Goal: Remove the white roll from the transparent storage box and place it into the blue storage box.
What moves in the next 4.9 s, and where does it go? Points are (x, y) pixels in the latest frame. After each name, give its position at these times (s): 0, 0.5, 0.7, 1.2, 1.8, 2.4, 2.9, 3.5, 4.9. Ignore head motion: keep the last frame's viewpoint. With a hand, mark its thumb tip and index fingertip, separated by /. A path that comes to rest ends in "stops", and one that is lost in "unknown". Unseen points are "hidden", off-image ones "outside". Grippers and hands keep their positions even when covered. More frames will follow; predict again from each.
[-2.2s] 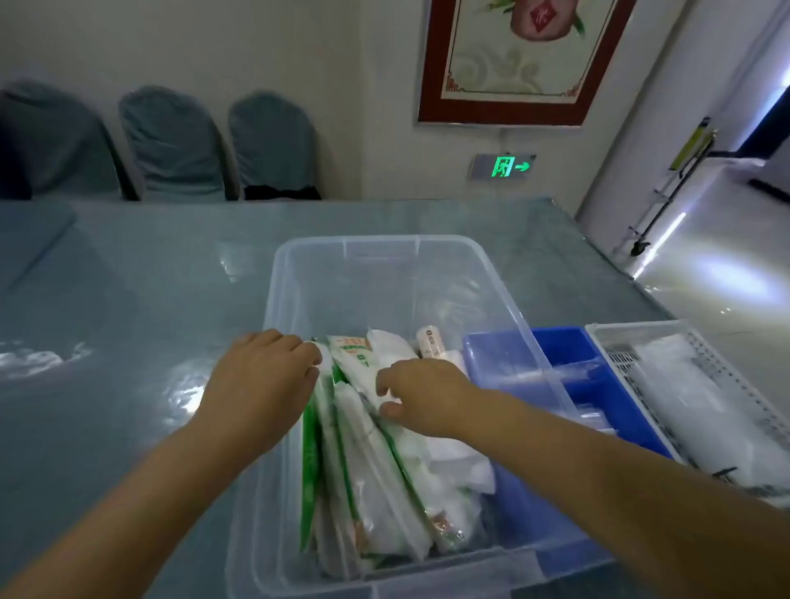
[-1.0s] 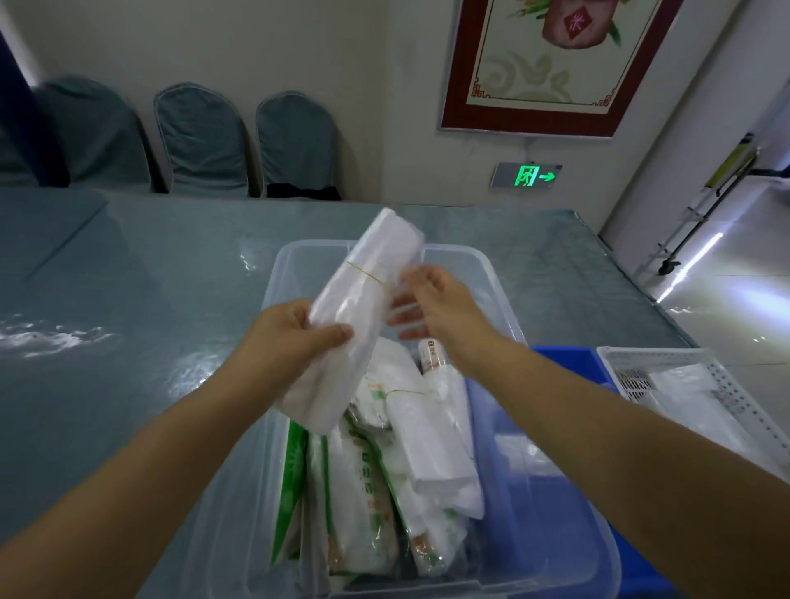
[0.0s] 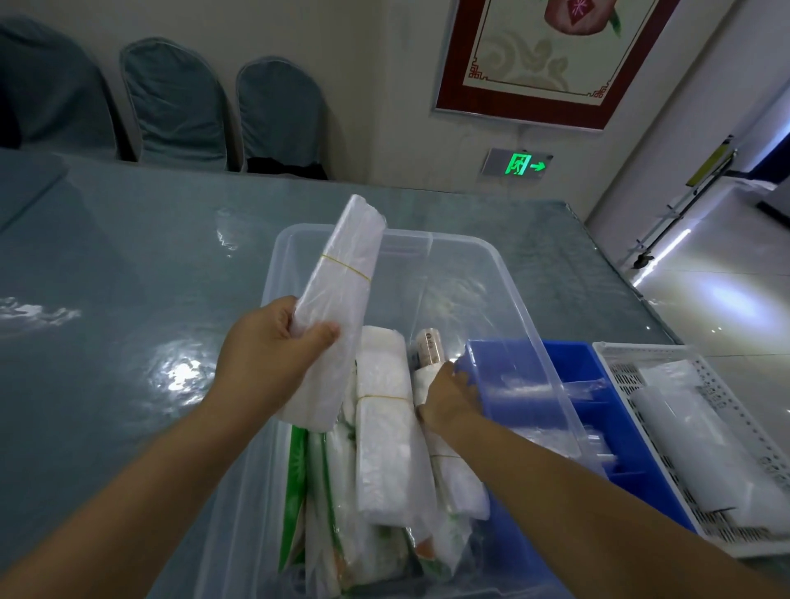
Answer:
slim banded white bag bundle: (334, 311) (340, 321) (356, 335) (554, 331) outside (786, 516) (683, 428) (634, 380) (562, 433)
small banded white bag bundle: (452, 451) (452, 453) (454, 437) (629, 383) outside outside (720, 421) (663, 370) (562, 413)
left hand: (334, 320)/(325, 325) (341, 329)/(329, 336) (355, 342)/(347, 347) (563, 346)/(555, 344) outside (737, 514)/(731, 483) (591, 441)/(585, 421) (577, 447)/(556, 441) (575, 492)/(586, 482)
right hand: (427, 397)/(452, 364) (413, 407)/(434, 397) (434, 390)/(445, 376) (605, 305)/(603, 293) outside (767, 514)/(742, 448) (706, 430)/(690, 415) (657, 400)/(651, 387) (586, 455)/(563, 430)

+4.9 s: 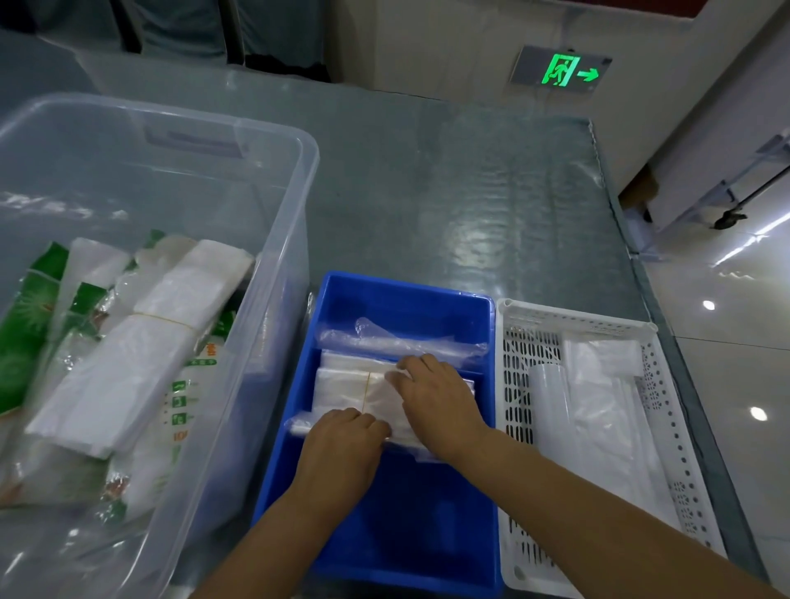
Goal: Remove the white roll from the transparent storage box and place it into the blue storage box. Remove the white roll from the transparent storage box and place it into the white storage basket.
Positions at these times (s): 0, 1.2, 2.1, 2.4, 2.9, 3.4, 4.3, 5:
slim banded white bag bundle: (377, 398) (400, 401) (384, 406) stops
small banded white bag bundle: (380, 374) (397, 380) (430, 382) stops
large banded white bag bundle: (146, 343) (146, 343) (146, 343) (146, 343) (136, 340) (97, 322) outside outside
long banded white bag bundle: hidden hidden hidden hidden hidden hidden (2, 411) (64, 406)
green disposable glove packet: (62, 395) (62, 395) (62, 395) (62, 395) (62, 395) (62, 395) (74, 424) (149, 420)
left hand: (370, 468)/(380, 460) (341, 443)/(351, 414) outside outside outside outside outside outside
right hand: (417, 429)/(397, 396) (454, 437)/(443, 412) (106, 296)/(114, 299) (89, 308)/(131, 286) (100, 336)/(162, 322) (81, 310)/(102, 299) (49, 392)/(27, 395) (46, 349)/(83, 319)

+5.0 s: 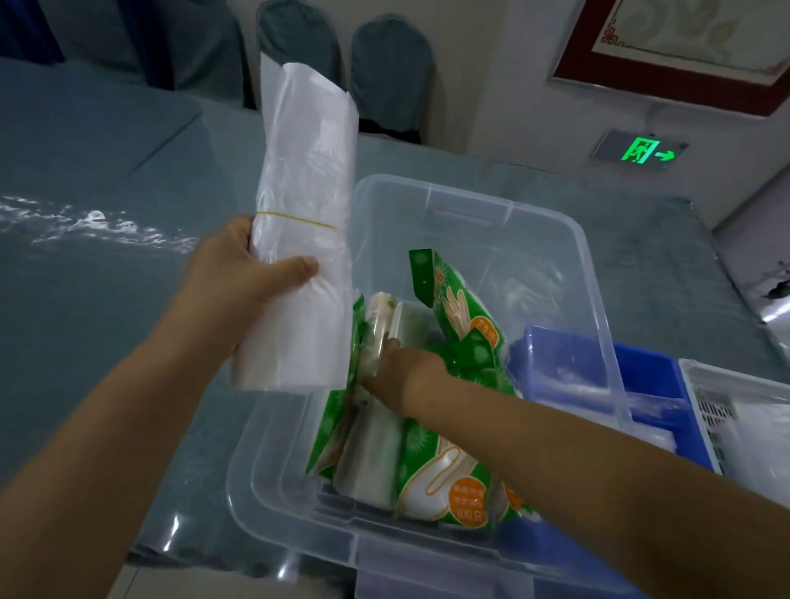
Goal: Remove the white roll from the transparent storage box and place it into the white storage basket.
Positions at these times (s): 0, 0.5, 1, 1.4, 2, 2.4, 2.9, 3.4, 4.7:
large banded white bag bundle: (300, 228) (314, 251) (577, 194) outside (783, 419) (745, 414) (744, 359) (698, 322) outside
long banded white bag bundle: (380, 426) (411, 409) (682, 320) outside (770, 491) (761, 498) stops
plain white plastic roll: (774, 479) (774, 479) (774, 479) (774, 479) (774, 479) outside outside (735, 562) outside
loose stack of white plastic bags: (759, 451) (759, 451) (759, 451) (759, 451) (759, 451) (759, 451) (759, 451) (759, 451) outside
left hand: (323, 265)/(299, 239) (336, 281)/(316, 256) (581, 238)/(568, 200) outside outside (782, 431)/(750, 407) (782, 392)/(734, 361) (734, 358)/(676, 317) outside
right hand: (375, 377)/(381, 353) (383, 380)/(399, 348) (673, 327)/(647, 268) outside (770, 488)/(773, 435) outside/(787, 453) outside (675, 557)/(644, 504) outside

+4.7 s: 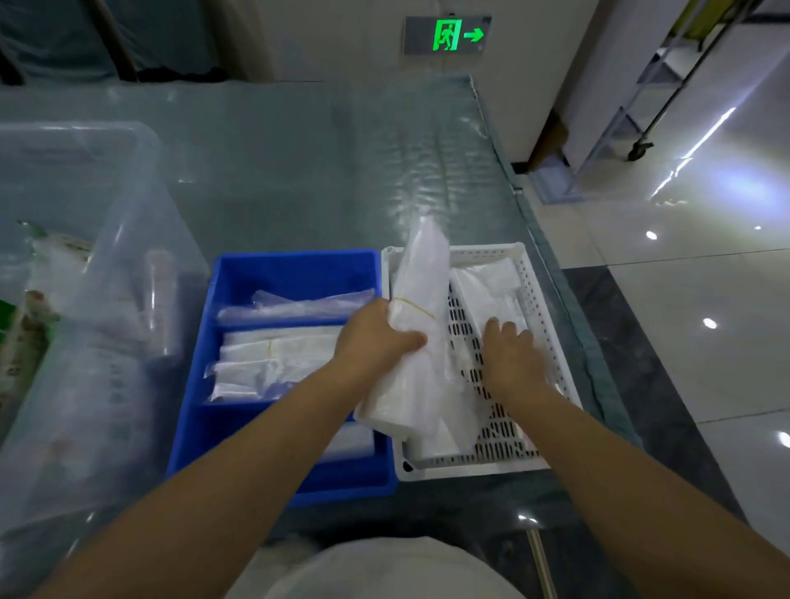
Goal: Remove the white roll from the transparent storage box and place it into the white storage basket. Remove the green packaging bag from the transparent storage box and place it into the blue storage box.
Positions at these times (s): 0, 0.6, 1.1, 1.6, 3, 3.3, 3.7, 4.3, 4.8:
large banded white bag bundle: (413, 327) (486, 350) (480, 350) hidden hidden hidden hidden hidden hidden
loose stack of white plastic bags: (504, 333) (527, 336) (526, 333) (467, 354) (435, 301) stops
left hand: (428, 334)/(404, 311) (493, 360)/(465, 345) (532, 385)/(502, 336) (439, 328)/(427, 311) outside outside outside outside outside
right hand: (494, 361)/(496, 321) (538, 345)/(541, 303) (526, 344)/(540, 300) (497, 345)/(485, 334) (82, 243)/(75, 242) outside outside outside (13, 300)/(33, 283)

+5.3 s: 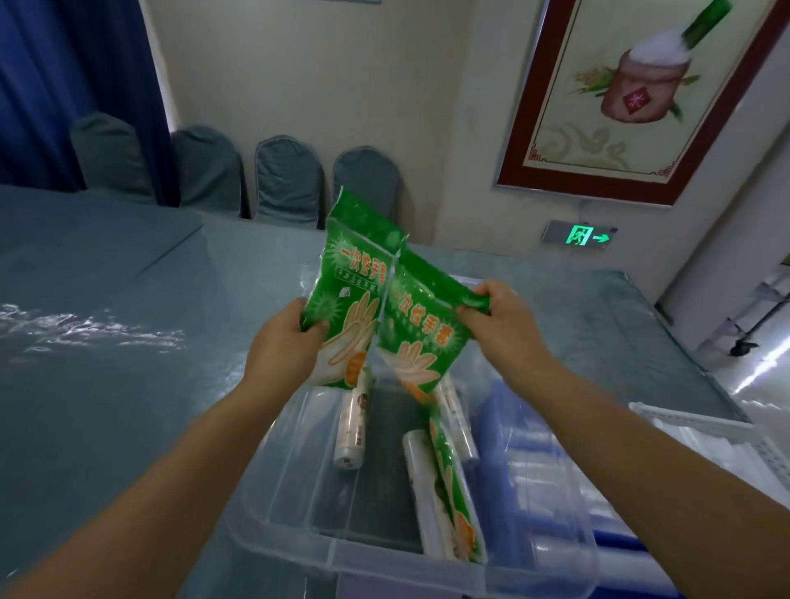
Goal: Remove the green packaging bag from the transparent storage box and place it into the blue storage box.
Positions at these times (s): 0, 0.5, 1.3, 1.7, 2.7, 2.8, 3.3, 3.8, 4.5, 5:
green disposable glove packet: (352, 290) (425, 279) (642, 310) (622, 346) (524, 409) (523, 405) (539, 404) stops
green disposable glove packet: (422, 321) (493, 302) (663, 318) (637, 353) (533, 416) (532, 412) (539, 415) stops
green disposable glove packet: (457, 494) (457, 494) (457, 494) (457, 494) (457, 494) (457, 494) (457, 494) (457, 494) (552, 256) (697, 277)
left hand: (323, 317)/(327, 315) (418, 284)/(434, 293) (673, 322)/(665, 338) (604, 463)/(582, 429) (577, 452)/(577, 448) (577, 441)/(574, 435) (589, 367)/(580, 365) (409, 401)/(389, 408) (518, 280)/(497, 297) (605, 348)/(592, 348)
right hand: (458, 310)/(467, 308) (550, 220)/(552, 211) (711, 349)/(684, 336) (684, 379)/(688, 363) (594, 407)/(582, 388) (590, 403)/(583, 378) (601, 350)/(588, 342) (566, 351)/(552, 352) (533, 290)/(518, 303) (671, 303)/(664, 293)

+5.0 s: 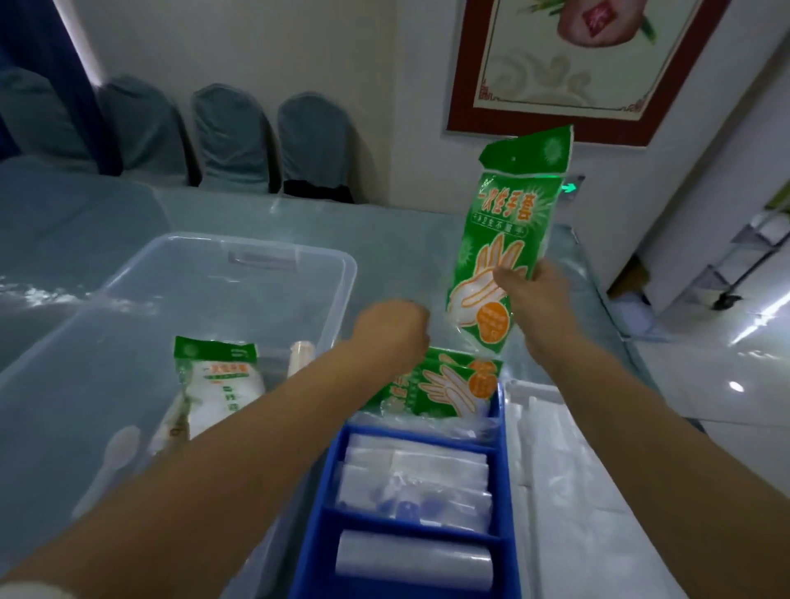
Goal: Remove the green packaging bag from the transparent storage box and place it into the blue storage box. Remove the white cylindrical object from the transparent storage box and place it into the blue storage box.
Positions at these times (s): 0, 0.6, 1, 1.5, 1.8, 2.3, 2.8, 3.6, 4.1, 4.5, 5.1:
green disposable glove packet: (432, 380) (426, 399) (416, 386) (419, 383) stops
green disposable glove packet: (432, 392) (427, 408) (419, 400) (419, 396) (423, 393) (418, 398) stops
green disposable glove packet: (506, 241) (438, 336) (426, 354) (429, 358) (430, 359) (422, 360) stops
green disposable glove packet: (222, 385) (222, 385) (222, 385) (222, 385) (222, 385) (222, 385) (222, 385) (160, 404) (187, 387) (187, 387) (257, 395)
white roll with printed label: (229, 488) (229, 488) (229, 488) (229, 488) (229, 488) (229, 488) (229, 488) (229, 488) (232, 493) (166, 443) (59, 314)
left hand: (418, 328)/(414, 327) (426, 411)/(434, 396) (428, 412)/(431, 395) (419, 371)/(426, 341) (412, 401)/(412, 386) (386, 438)/(385, 432) (366, 383)/(370, 373) (28, 412)/(51, 391) (34, 413)/(43, 407) (38, 416)/(52, 401) (72, 345)/(60, 315)
right hand: (492, 272)/(493, 260) (462, 337)/(456, 329) (447, 360)/(439, 357) (472, 358)/(465, 365) (471, 351)/(470, 348) (471, 436)/(448, 423) (417, 384)/(404, 384) (186, 450)/(172, 415) (185, 447)/(225, 431) (121, 408)/(172, 400) (261, 393)/(267, 357)

